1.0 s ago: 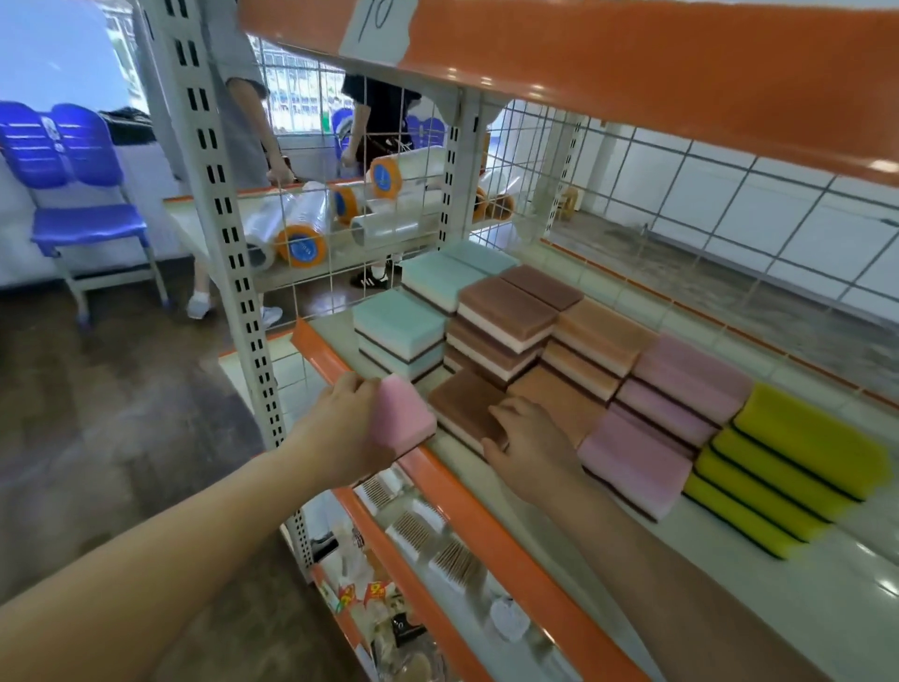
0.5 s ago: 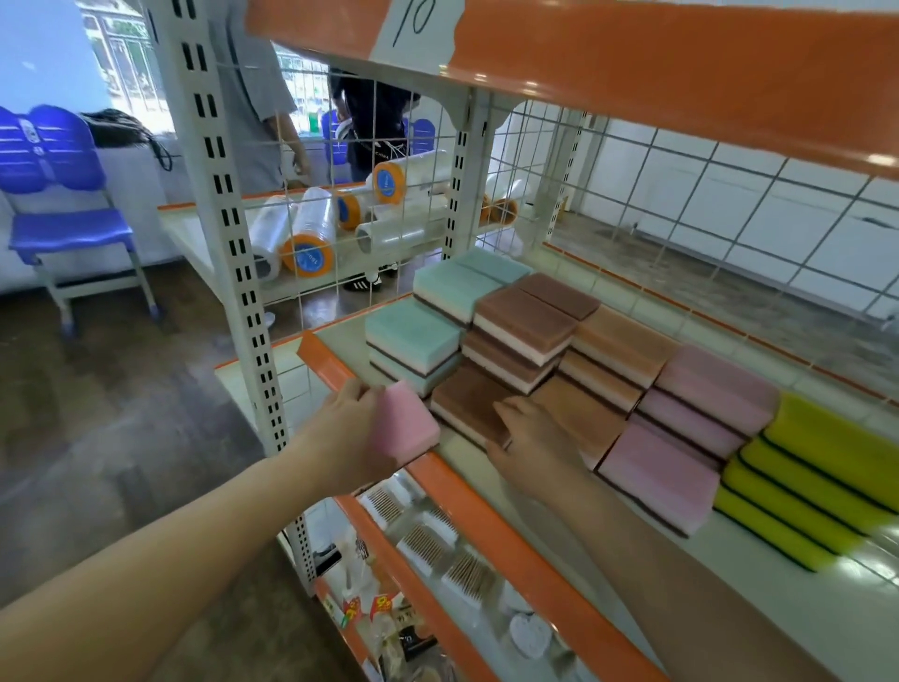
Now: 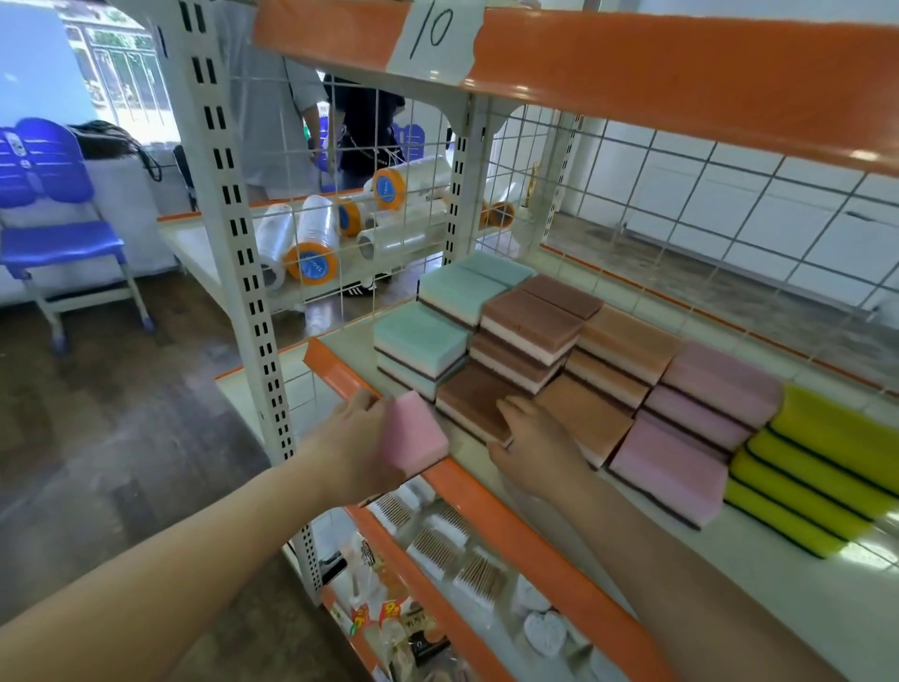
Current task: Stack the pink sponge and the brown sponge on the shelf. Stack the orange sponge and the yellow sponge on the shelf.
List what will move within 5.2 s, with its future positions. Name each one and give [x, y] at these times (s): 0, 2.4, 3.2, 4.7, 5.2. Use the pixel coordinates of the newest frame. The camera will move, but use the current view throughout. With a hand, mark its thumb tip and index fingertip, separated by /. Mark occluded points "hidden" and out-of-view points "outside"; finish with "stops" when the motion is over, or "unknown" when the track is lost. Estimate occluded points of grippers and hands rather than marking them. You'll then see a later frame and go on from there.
pink sponge: [413, 433] hidden [692, 455] [674, 441] [674, 441]
right hand: [488, 432]/[495, 387] [757, 562]/[770, 514] [750, 512]/[767, 455] outside outside

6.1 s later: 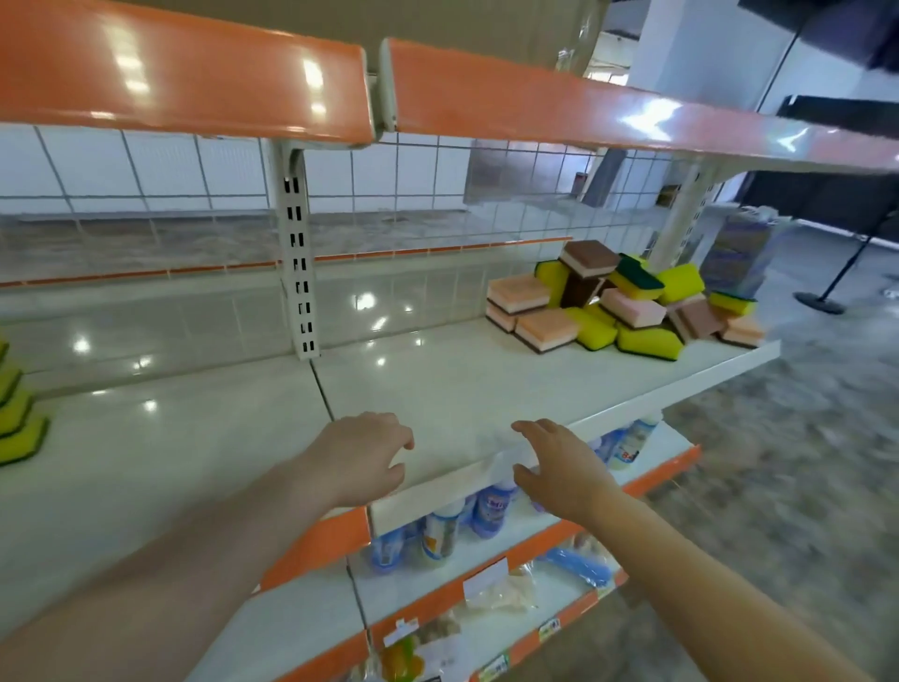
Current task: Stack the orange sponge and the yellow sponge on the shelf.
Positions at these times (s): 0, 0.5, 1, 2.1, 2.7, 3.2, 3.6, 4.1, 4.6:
orange sponge: [546, 329] [546, 329] [546, 329] [546, 329] [547, 330] [536, 352] [519, 351] [509, 357] [455, 368]
yellow sponge: [591, 328] [591, 328] [591, 328] [591, 328] [584, 326] [576, 342] [568, 348] [559, 354] [513, 355]
left hand: [413, 450]/[422, 427] [448, 383]/[459, 360] [499, 363]/[500, 345] [561, 348]/[550, 314] [559, 347]/[544, 331] [552, 354]/[524, 335] [535, 364]/[508, 334] [523, 374]/[493, 342] [473, 388]/[431, 351]
right hand: [510, 455]/[508, 412] [541, 410]/[545, 372] [582, 393]/[586, 360] [604, 352]/[603, 319] [588, 351]/[585, 319] [583, 358]/[585, 342] [576, 364]/[576, 337] [571, 373]/[571, 341] [524, 373]/[523, 337]

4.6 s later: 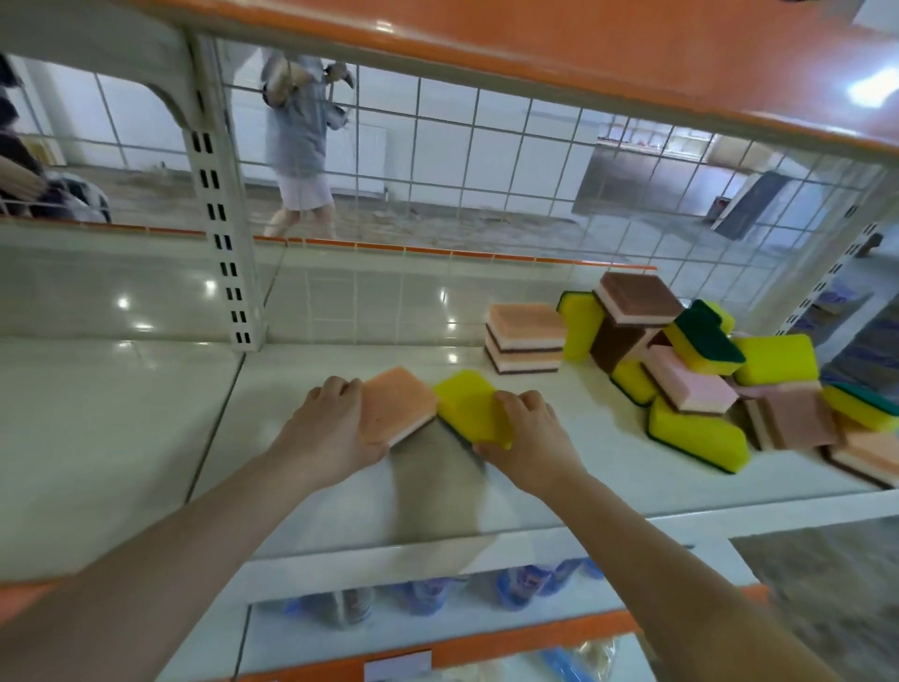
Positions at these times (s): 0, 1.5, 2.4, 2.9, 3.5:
orange sponge: [392, 405] outside outside outside outside
yellow sponge: [473, 408] [77, 506] outside outside outside
left hand: [393, 440]/[362, 378] outside outside outside outside
right hand: [474, 437]/[495, 388] [82, 547]/[106, 456] outside outside outside

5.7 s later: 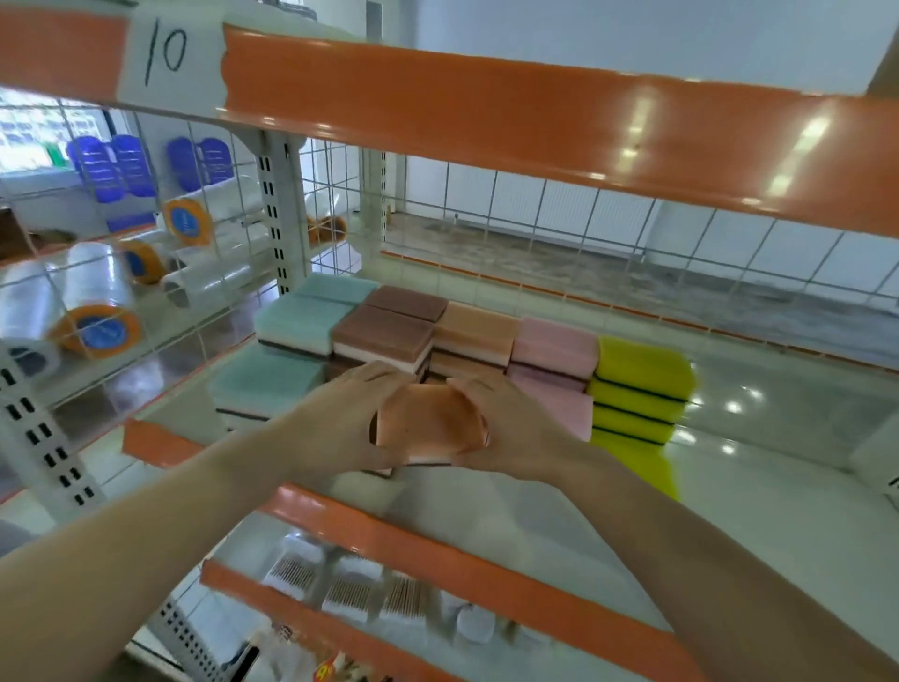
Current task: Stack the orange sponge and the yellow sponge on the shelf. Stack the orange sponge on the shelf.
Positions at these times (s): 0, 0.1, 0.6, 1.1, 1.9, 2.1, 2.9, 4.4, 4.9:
orange sponge: [428, 423] [432, 411] [457, 363] [459, 368] [448, 380] [449, 381] [450, 384] [536, 424] hidden
left hand: [417, 442]/[415, 360] [410, 444]/[411, 355] [393, 404]/[400, 327] [387, 393]/[400, 328] [387, 391]/[397, 334] [387, 389]/[398, 336] [419, 402]/[440, 358] [841, 640]/[834, 604] outside
right hand: [446, 458]/[440, 371] [453, 448]/[449, 363] [470, 401]/[495, 338] [471, 403]/[494, 351] [462, 410]/[478, 367] [463, 411]/[476, 366] [486, 417]/[497, 368] outside outside

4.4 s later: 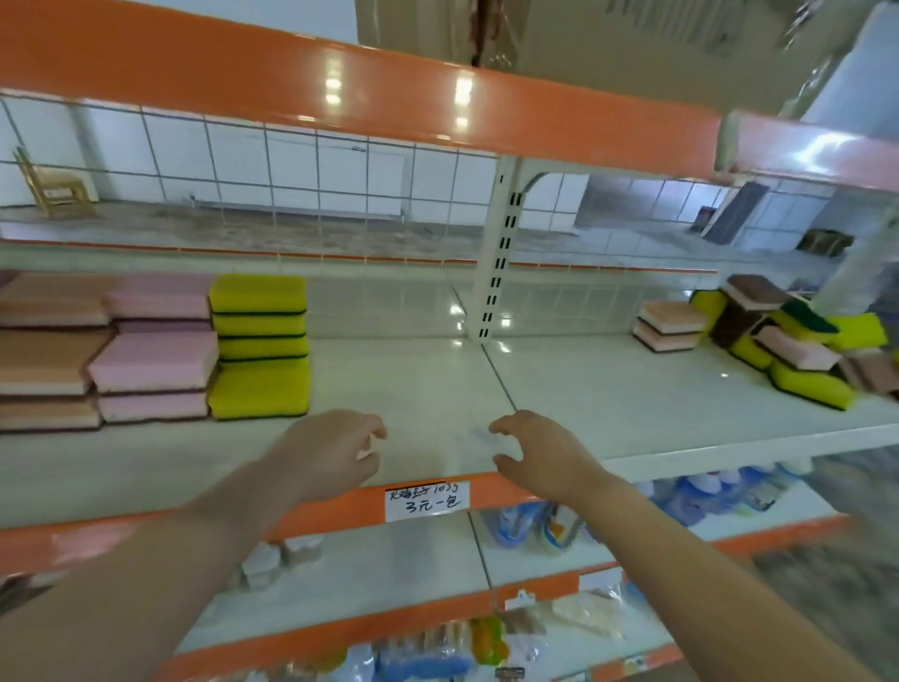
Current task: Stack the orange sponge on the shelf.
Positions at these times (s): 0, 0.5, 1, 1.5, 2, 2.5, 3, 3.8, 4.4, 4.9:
left hand: [384, 441]/[391, 421] [492, 447]/[500, 430] [550, 423]/[564, 406] [622, 423]/[634, 406] [710, 419]/[718, 397] [738, 416]/[729, 395] [688, 363]/[674, 341] [686, 334]/[678, 293] [679, 337]/[668, 309] [675, 345]/[655, 304]
right hand: [490, 448]/[484, 415] [592, 473]/[583, 443] [645, 452]/[642, 428] [719, 460]/[716, 430] [812, 445]/[801, 413] [838, 435]/[823, 407] [790, 395]/[781, 370] [748, 363]/[741, 345] [746, 364]/[735, 353] [727, 358]/[718, 335]

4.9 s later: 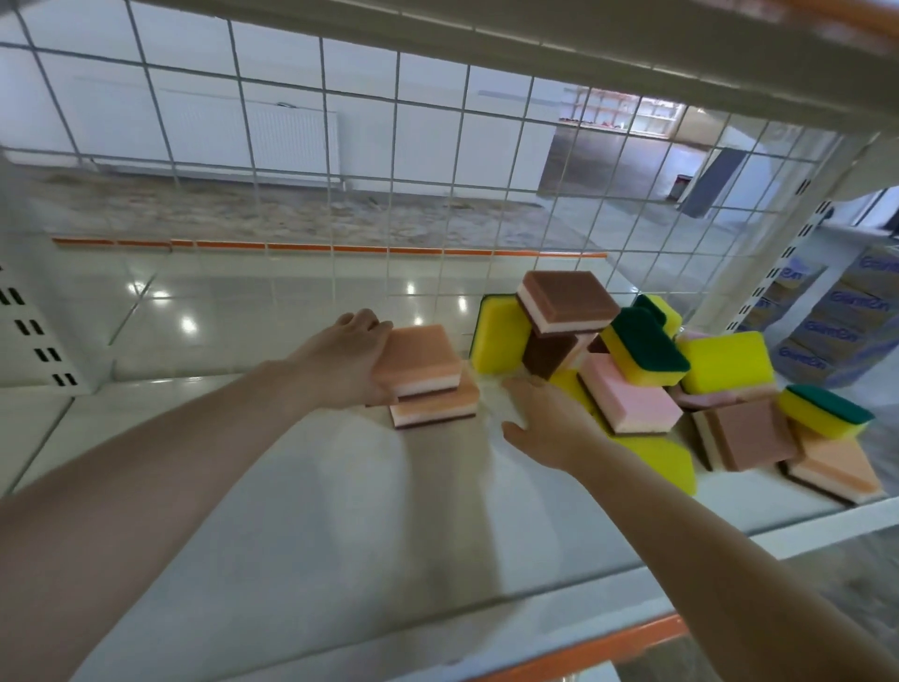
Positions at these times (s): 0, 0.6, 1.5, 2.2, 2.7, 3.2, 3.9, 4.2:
orange sponge: [417, 360] [329, 364] [154, 432] outside outside outside hidden hidden
orange sponge: [435, 402] [408, 403] [282, 453] [27, 512] outside outside outside outside
left hand: [401, 396]/[391, 322] [317, 406]/[293, 324] [147, 492]/[67, 398] outside outside unknown
right hand: [498, 416]/[500, 373] [423, 421]/[432, 380] [288, 486]/[298, 415] outside/[24, 467] outside outside outside outside

